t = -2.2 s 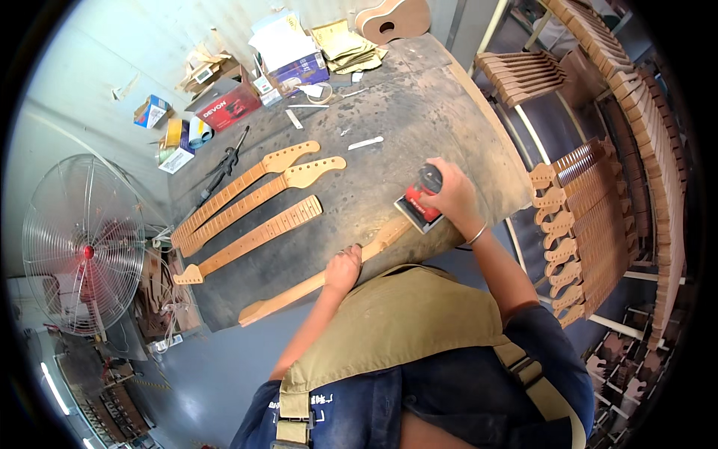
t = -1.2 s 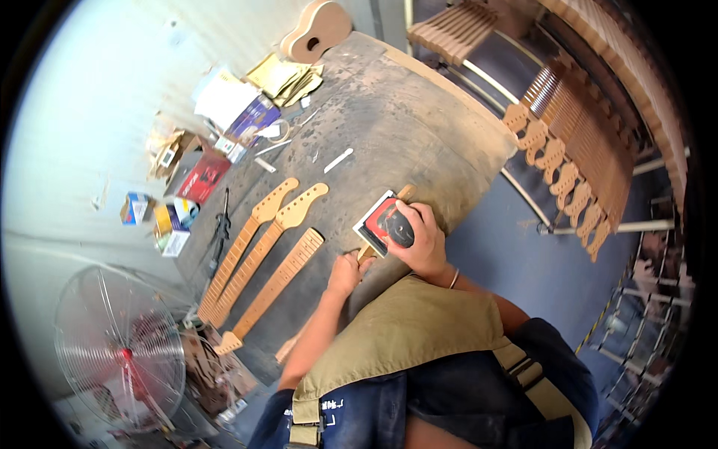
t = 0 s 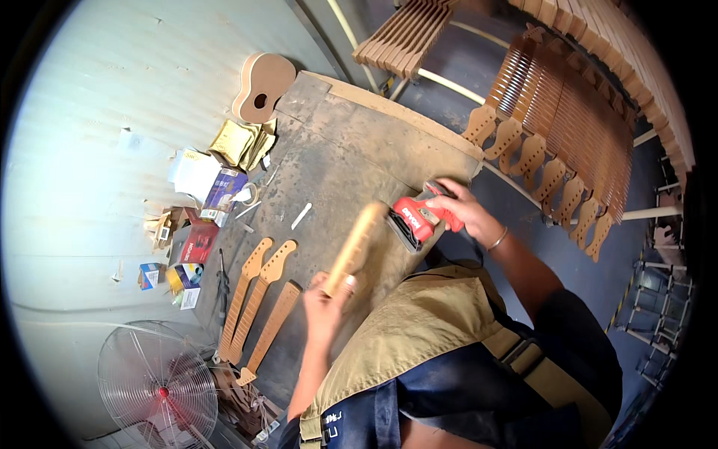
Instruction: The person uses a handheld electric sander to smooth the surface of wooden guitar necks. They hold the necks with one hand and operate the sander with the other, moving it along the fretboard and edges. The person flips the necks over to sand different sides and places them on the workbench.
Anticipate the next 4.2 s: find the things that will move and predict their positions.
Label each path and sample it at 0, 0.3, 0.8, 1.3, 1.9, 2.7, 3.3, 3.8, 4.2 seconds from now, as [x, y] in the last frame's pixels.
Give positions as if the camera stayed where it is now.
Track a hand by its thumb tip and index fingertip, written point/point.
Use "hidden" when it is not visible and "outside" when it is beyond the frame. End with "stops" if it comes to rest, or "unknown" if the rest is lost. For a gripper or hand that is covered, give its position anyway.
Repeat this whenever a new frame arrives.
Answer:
red and black electric sander: [420, 217] [430, 219] [425, 264] [358, 265] [386, 300] [407, 325] [390, 268] [395, 298] [398, 343]
wooden guitar neck: [348, 256] [219, 298] [315, 253] [345, 241] [357, 245] [365, 242] [363, 241] [359, 252] [341, 264]
left hand: [346, 279]/[343, 280] [141, 301]/[162, 279] [281, 279]/[311, 264] [349, 276]/[356, 277] [363, 269]/[373, 267] [362, 262]/[382, 263] [363, 275]/[382, 282] [355, 270]/[393, 273] [353, 293]/[352, 289]
right hand: [429, 202]/[428, 185] [453, 202]/[439, 214] [448, 258]/[443, 246] [366, 265]/[381, 236] [400, 307]/[420, 287] [421, 333]/[439, 307] [403, 264]/[416, 245] [405, 305]/[426, 281] [411, 351]/[427, 323]

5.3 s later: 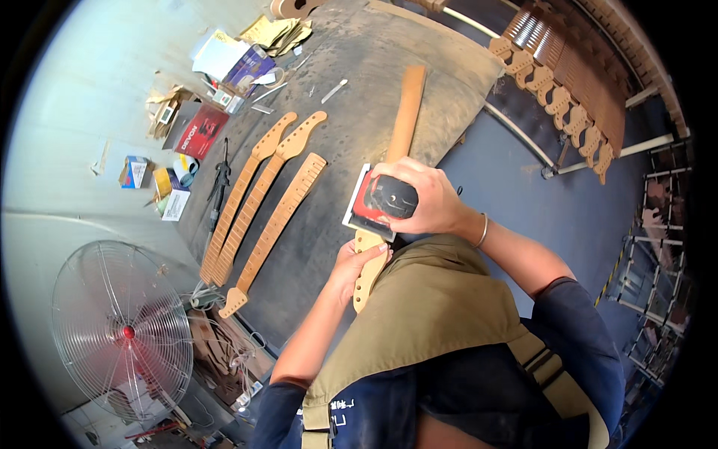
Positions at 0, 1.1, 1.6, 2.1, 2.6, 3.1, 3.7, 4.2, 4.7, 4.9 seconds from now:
red and black electric sander: [379, 201] [404, 217] [409, 206] [409, 219] [414, 190] [383, 190] [391, 193] [403, 210] [411, 217] [417, 204]
left hand: [386, 246]/[382, 243] [373, 251]/[371, 246] [375, 249]/[377, 246] [372, 248]/[378, 249] [382, 251]/[382, 248] [390, 249]/[387, 244] [387, 251]/[382, 244] [382, 254]/[378, 249] [377, 251]/[375, 250] [374, 252]/[373, 251]
right hand: [393, 214]/[377, 175] [412, 240]/[402, 194] [421, 222]/[412, 185] [422, 237]/[415, 198] [422, 211]/[415, 176] [380, 207]/[370, 169] [391, 220]/[382, 175] [403, 234]/[399, 188] [419, 237]/[412, 195] [423, 230]/[420, 191]

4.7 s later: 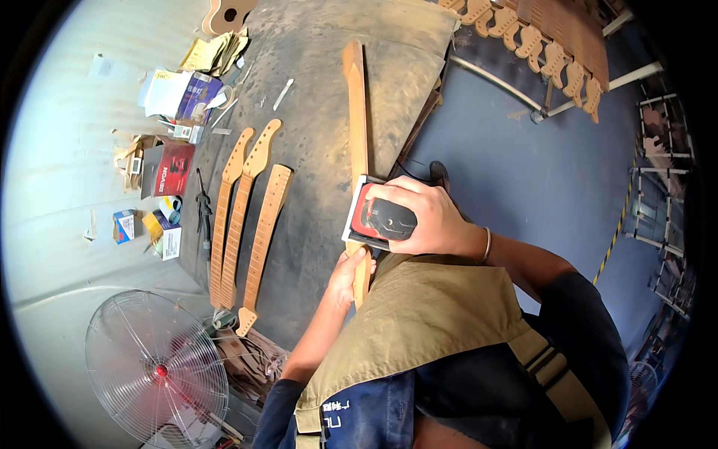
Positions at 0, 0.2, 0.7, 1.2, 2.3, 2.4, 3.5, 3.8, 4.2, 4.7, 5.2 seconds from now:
red and black electric sander: [377, 216] [381, 200] [382, 196] [410, 157] [425, 173] [428, 167] [427, 150] [415, 150] stops
wooden guitar neck: [360, 168] [360, 169] [360, 168] [366, 156] [389, 129] [389, 130] [388, 132] [387, 132] [386, 132] stops
left hand: [363, 247]/[363, 245] [361, 248]/[361, 245] [362, 248]/[363, 245] [382, 236]/[378, 222] [409, 200]/[386, 192] stops
right hand: [392, 233]/[371, 194] [395, 224]/[380, 187] [400, 213]/[385, 184] [429, 155]/[439, 128] [450, 184]/[469, 152] [452, 176]/[471, 147] [453, 146]/[458, 130] [441, 150]/[451, 124] [436, 151]/[444, 119] [442, 145]/[447, 127] [439, 146]/[445, 128]

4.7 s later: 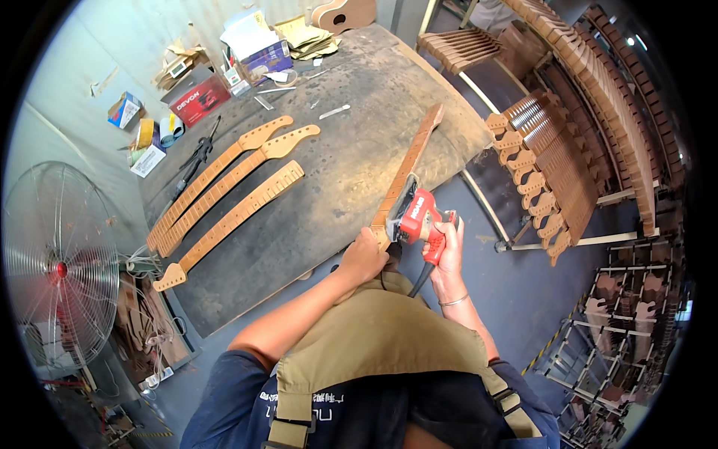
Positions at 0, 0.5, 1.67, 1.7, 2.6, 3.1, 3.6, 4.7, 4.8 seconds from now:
red and black electric sander: [417, 217] [416, 215] [402, 211] [402, 211] [378, 212] [392, 219] [394, 213] [370, 233] [366, 242]
wooden guitar neck: [394, 191] [394, 189] [385, 187] [384, 186] [364, 192] [371, 197] [366, 198] [356, 201] [355, 202]
left hand: [384, 254]/[369, 240] [383, 253]/[367, 240] [360, 255]/[359, 239] [359, 255]/[359, 241] [326, 260]/[340, 252] [341, 272]/[343, 253] [331, 275]/[338, 259] [333, 269]/[328, 261] [332, 270]/[327, 262]
right hand: [439, 222]/[446, 213] [438, 222]/[446, 212] [407, 222]/[430, 209] [408, 222]/[429, 210] [379, 237]/[386, 197] [386, 245]/[391, 197] [381, 240]/[391, 197] [366, 261]/[374, 217] [365, 265]/[371, 220]

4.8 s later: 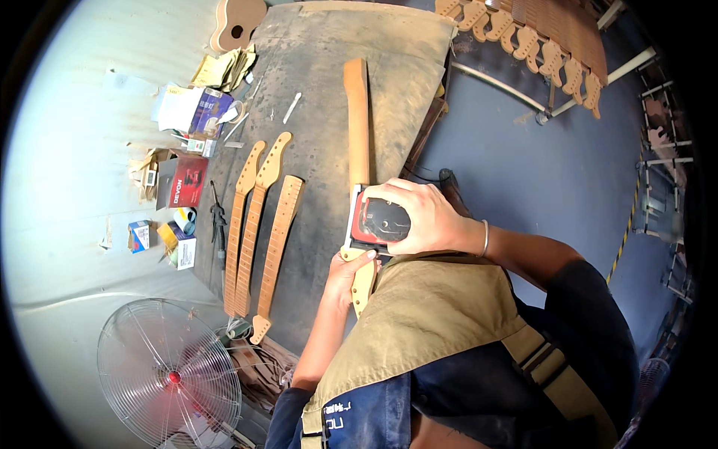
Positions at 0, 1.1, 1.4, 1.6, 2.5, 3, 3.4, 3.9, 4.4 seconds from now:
red and black electric sander: [377, 219] [383, 221] [372, 213] [364, 209] [363, 190] [370, 212] [374, 214] [382, 198] [397, 166]
wooden guitar neck: [359, 177] [362, 190] [363, 179] [370, 173] [358, 168] [360, 175] [361, 185] [365, 184] [354, 191]
left hand: [375, 252]/[369, 246] [374, 256]/[374, 247] [379, 267]/[374, 242] [384, 265]/[372, 238] [372, 264]/[368, 242] [378, 256]/[372, 248] [380, 253]/[376, 250] [377, 250]/[377, 248] [367, 243]/[363, 249]
right hand: [391, 240]/[368, 196] [401, 231]/[380, 191] [380, 224]/[349, 184] [370, 225]/[337, 185] [369, 214]/[342, 174] [377, 228]/[357, 191] [393, 226]/[371, 189] [399, 217]/[381, 180] [408, 175]/[397, 135]

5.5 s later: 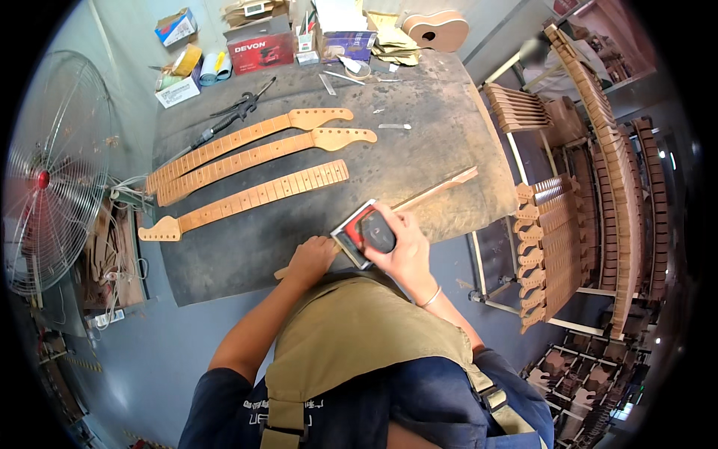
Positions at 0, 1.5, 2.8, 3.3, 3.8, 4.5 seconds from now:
red and black electric sander: [365, 233] [452, 175] [454, 178] [409, 204] [407, 203] [421, 203]
right hand: [375, 242]/[385, 203] [450, 173]/[470, 152] [455, 180]/[474, 155] [416, 211]/[433, 180] [412, 204]/[424, 170] [428, 204]/[446, 176]

